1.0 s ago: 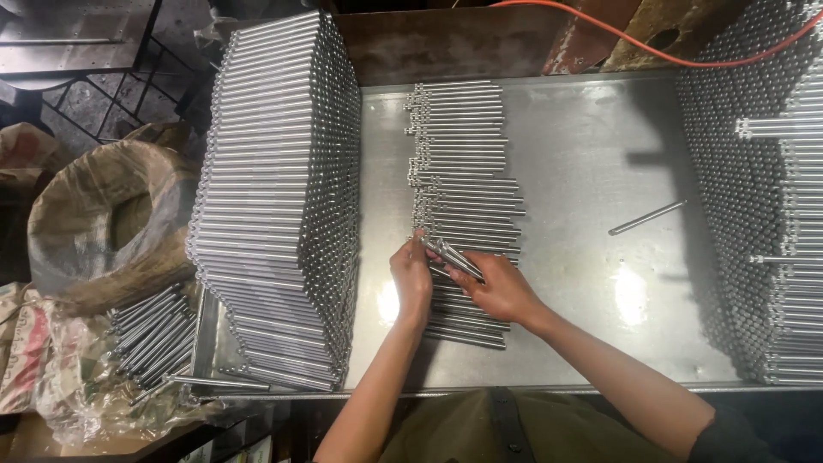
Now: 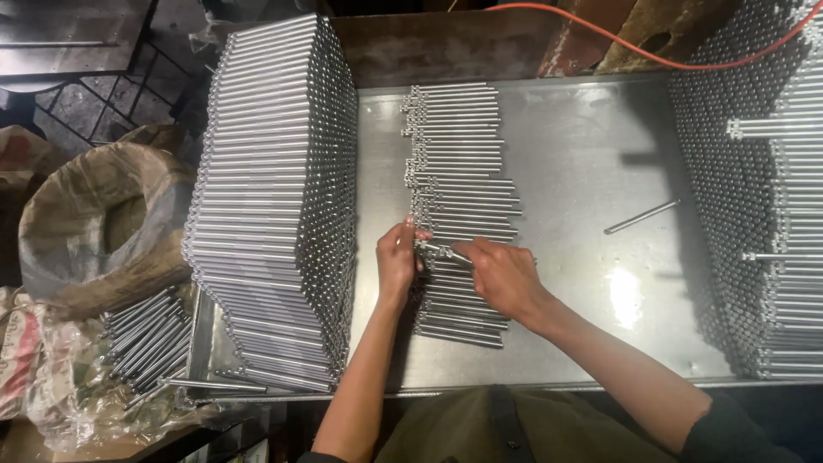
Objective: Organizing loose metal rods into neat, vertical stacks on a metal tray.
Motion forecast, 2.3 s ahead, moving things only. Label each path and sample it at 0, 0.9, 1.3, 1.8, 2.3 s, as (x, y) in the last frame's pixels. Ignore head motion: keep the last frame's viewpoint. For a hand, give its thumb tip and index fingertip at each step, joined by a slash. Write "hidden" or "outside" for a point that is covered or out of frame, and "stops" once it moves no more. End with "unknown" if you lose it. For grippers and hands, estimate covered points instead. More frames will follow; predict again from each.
small bunch of metal rods: (453, 255) (453, 274) (453, 302) (458, 279) (452, 282)
left hand: (405, 216)/(421, 239) (413, 236)/(429, 258) (422, 250)/(441, 275) (411, 242)/(433, 263) (406, 252)/(430, 268)
right hand: (473, 266)/(467, 265) (468, 284)/(461, 284) (455, 299)/(444, 286) (464, 289)/(462, 265) (470, 287)/(441, 276)

